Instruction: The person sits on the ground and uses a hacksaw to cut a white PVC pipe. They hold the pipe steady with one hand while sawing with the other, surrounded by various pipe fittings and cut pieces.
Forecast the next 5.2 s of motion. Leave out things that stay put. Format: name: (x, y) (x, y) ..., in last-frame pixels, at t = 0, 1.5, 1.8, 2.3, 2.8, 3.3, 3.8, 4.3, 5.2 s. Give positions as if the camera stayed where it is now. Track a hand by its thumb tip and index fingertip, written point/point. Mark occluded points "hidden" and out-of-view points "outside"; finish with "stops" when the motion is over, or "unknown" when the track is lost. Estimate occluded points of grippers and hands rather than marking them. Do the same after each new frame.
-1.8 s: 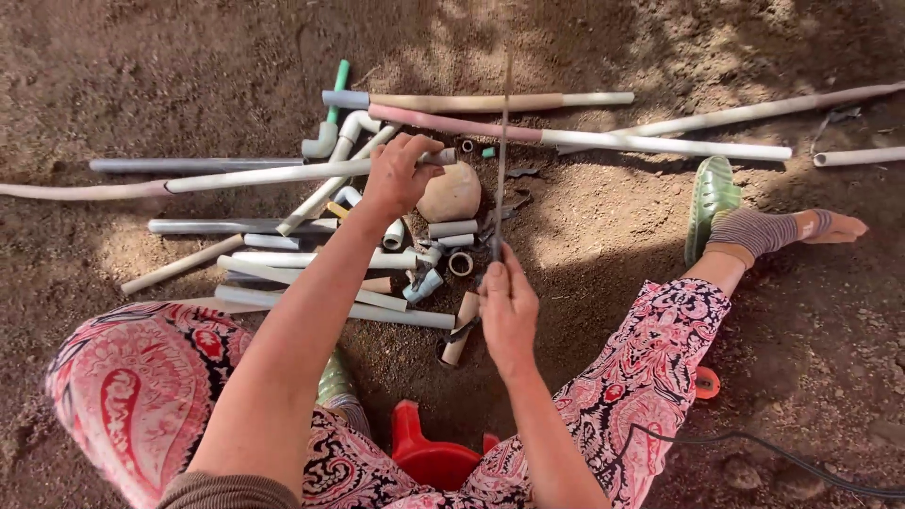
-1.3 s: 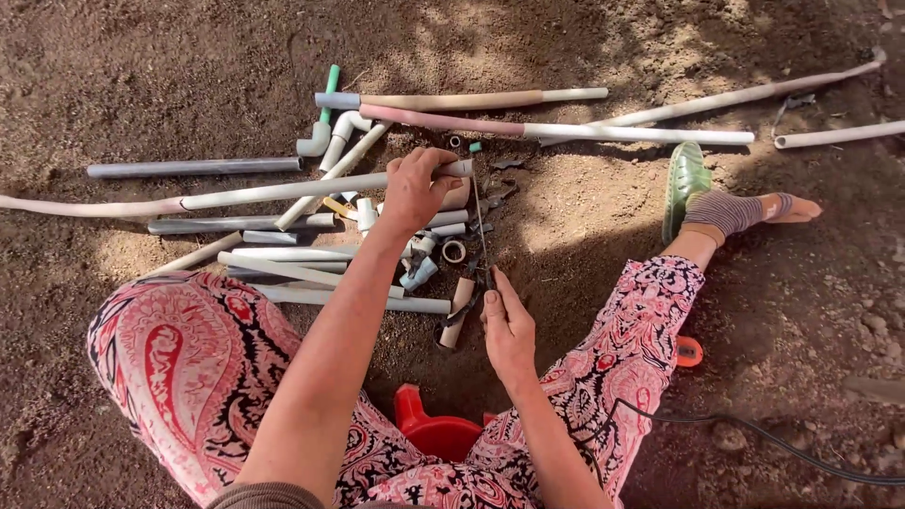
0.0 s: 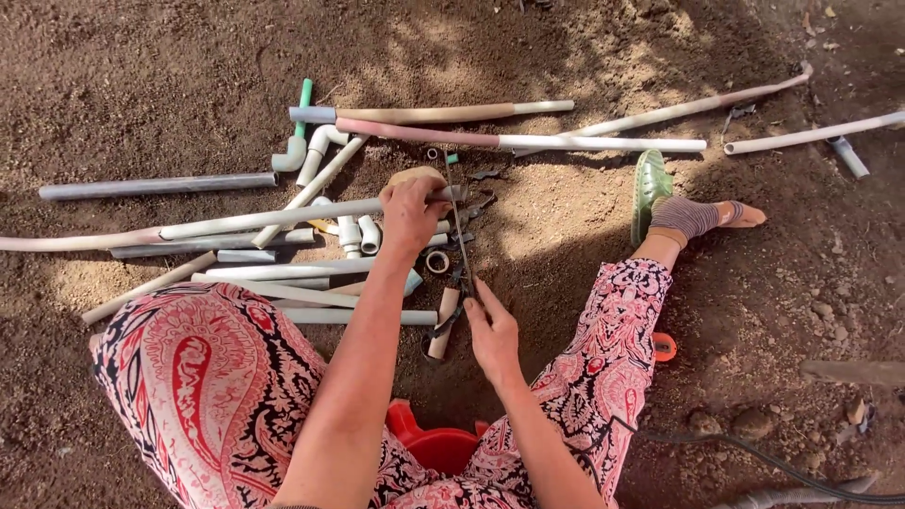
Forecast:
white PVC pipe with pink hose end: (226, 225) (223, 237) (224, 237) (220, 234) (209, 232) (212, 236) (216, 237) (217, 242) (196, 222)
hacksaw: (460, 233) (461, 226) (463, 223) (455, 216) (446, 226) (453, 218) (452, 206) (452, 208) (451, 229)
left hand: (450, 198)/(442, 183) (454, 209)/(449, 195) (454, 210)/(452, 197) (450, 209)/(440, 192) (432, 200)/(428, 186) (444, 205)/(438, 192) (447, 207)/(439, 194) (448, 211)/(441, 198) (103, 141)/(65, 82)
right hand: (469, 298)/(479, 281) (468, 278)/(477, 260) (471, 275)/(479, 258) (464, 274)/(469, 255) (455, 283)/(462, 264) (463, 277)/(469, 259) (464, 270)/(470, 254) (461, 272)/(467, 255) (435, 301)/(437, 291)

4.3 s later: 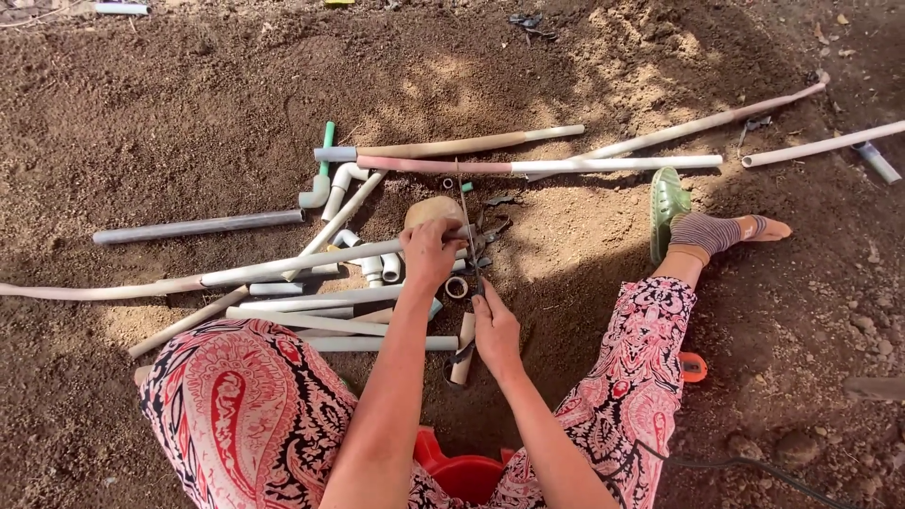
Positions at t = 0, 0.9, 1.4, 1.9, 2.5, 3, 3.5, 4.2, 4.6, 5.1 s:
white PVC pipe with pink hose end: (247, 274) (232, 260) (232, 260) (232, 260) (238, 249) (225, 227) (213, 239) (222, 253) (220, 247) (223, 244)
hacksaw: (468, 233) (468, 254) (463, 259) (475, 261) (449, 265) (459, 239) (456, 238) (459, 213) (452, 205) (458, 223)
left hand: (465, 235)/(458, 224) (164, 205)/(135, 159) (47, 49)/outside (261, 79)/(162, 46) (424, 247)/(421, 232) (436, 200)/(426, 185) (437, 202)/(432, 195) (446, 211)/(443, 207) stops
right hand: (480, 295)/(485, 278) (455, 324)/(457, 314) (454, 330)/(458, 324) (474, 321)/(465, 343) (469, 320)/(469, 304) (475, 312)/(479, 288) (471, 316)/(477, 294) (472, 281)/(478, 260) (466, 280)/(473, 257) (466, 291)/(473, 267)

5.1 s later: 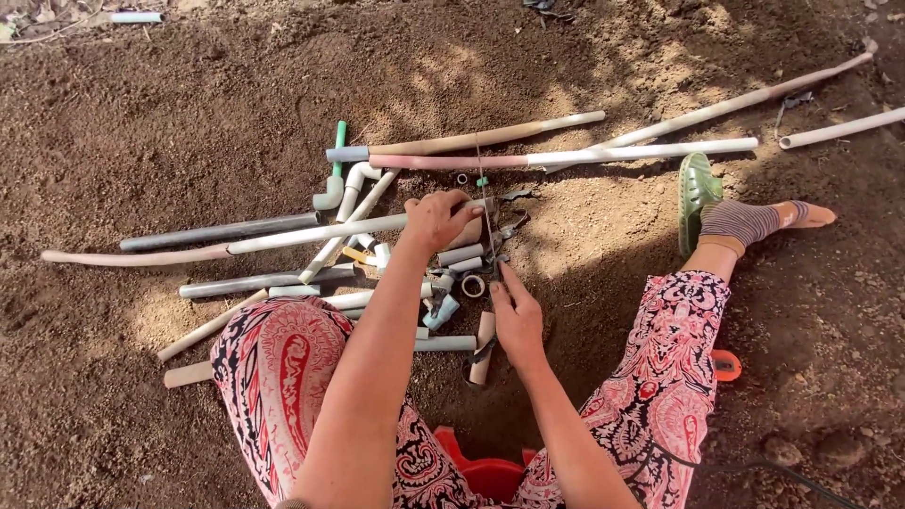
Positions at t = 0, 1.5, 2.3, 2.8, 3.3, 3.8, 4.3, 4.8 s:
hacksaw: (488, 219) (487, 225) (487, 227) (489, 230) (490, 240) stops
left hand: (476, 205)/(471, 201) (481, 208)/(472, 206) (483, 211)/(472, 206) (483, 215)/(471, 212) (482, 220)/(471, 218) (482, 223)/(471, 221) stops
right hand: (497, 283)/(503, 261) (498, 291)/(505, 272) (498, 294)/(505, 273) (495, 297)/(504, 275) (495, 303)/(504, 280) (492, 304)/(502, 283) (493, 305)/(501, 287) (499, 303)/(499, 293)

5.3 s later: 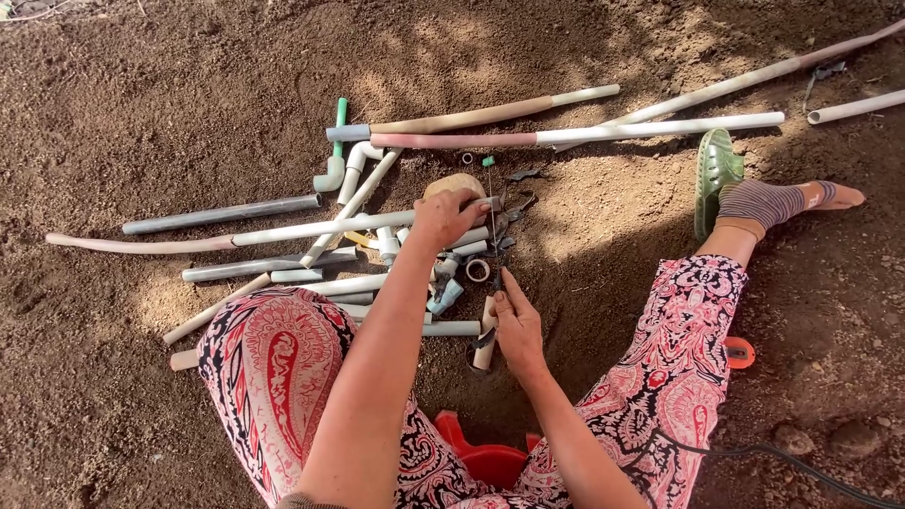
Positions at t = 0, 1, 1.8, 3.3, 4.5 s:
hacksaw: (495, 233) (495, 198) (495, 201) (497, 211) (498, 219)
right hand: (506, 293)/(508, 273) (505, 264)/(508, 241) (506, 263)/(511, 239) (504, 277)/(511, 256) (504, 285)/(510, 266)

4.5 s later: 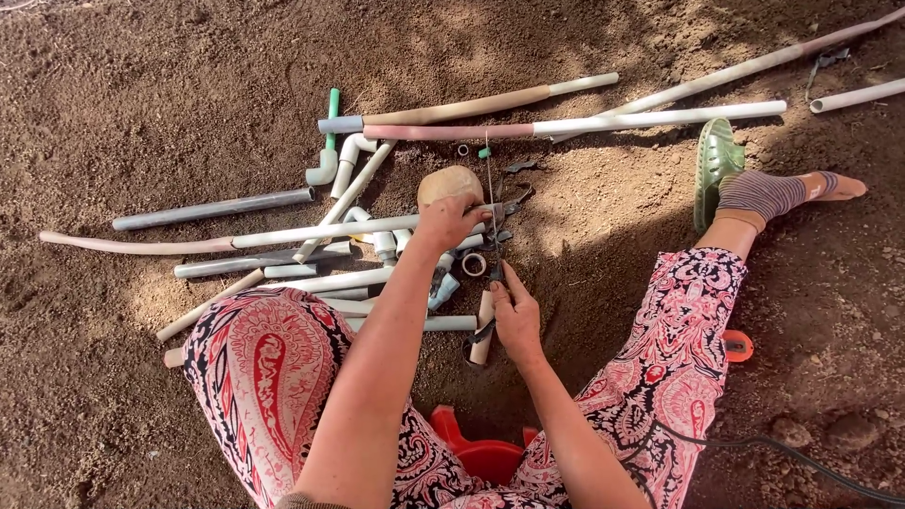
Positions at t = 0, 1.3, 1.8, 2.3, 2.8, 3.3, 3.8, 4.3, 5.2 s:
left hand: (487, 209)/(479, 206) (489, 221)/(482, 221) (494, 216)/(486, 212) (490, 210)/(479, 206) (490, 208)/(483, 207) (492, 208)/(487, 207) (489, 208)/(485, 207) (489, 214)/(486, 213) (492, 231)/(490, 228)

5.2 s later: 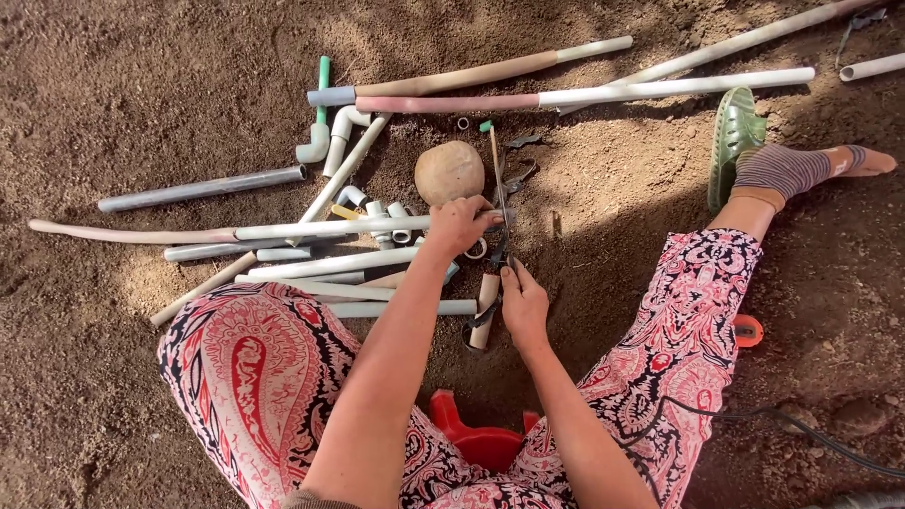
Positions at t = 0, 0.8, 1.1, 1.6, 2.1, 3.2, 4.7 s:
white PVC pipe with pink hose end: (276, 230) (266, 221) (237, 168) (267, 191) stops
hacksaw: (502, 202) (502, 178) (492, 151) (510, 178) (476, 198) (466, 186) (458, 155)
left hand: (493, 213)/(491, 209) (493, 169)/(490, 165) (466, 41)/(462, 52) (452, 153)/(443, 154) (457, 169)/(448, 160) (448, 206)/(440, 151) (446, 207)/(438, 149)
right hand: (510, 265)/(516, 258) (506, 262)/(505, 248) (500, 248)/(499, 220) (519, 249)/(521, 239) (488, 242)/(490, 235) (478, 240)/(482, 237) (464, 205)/(471, 198)

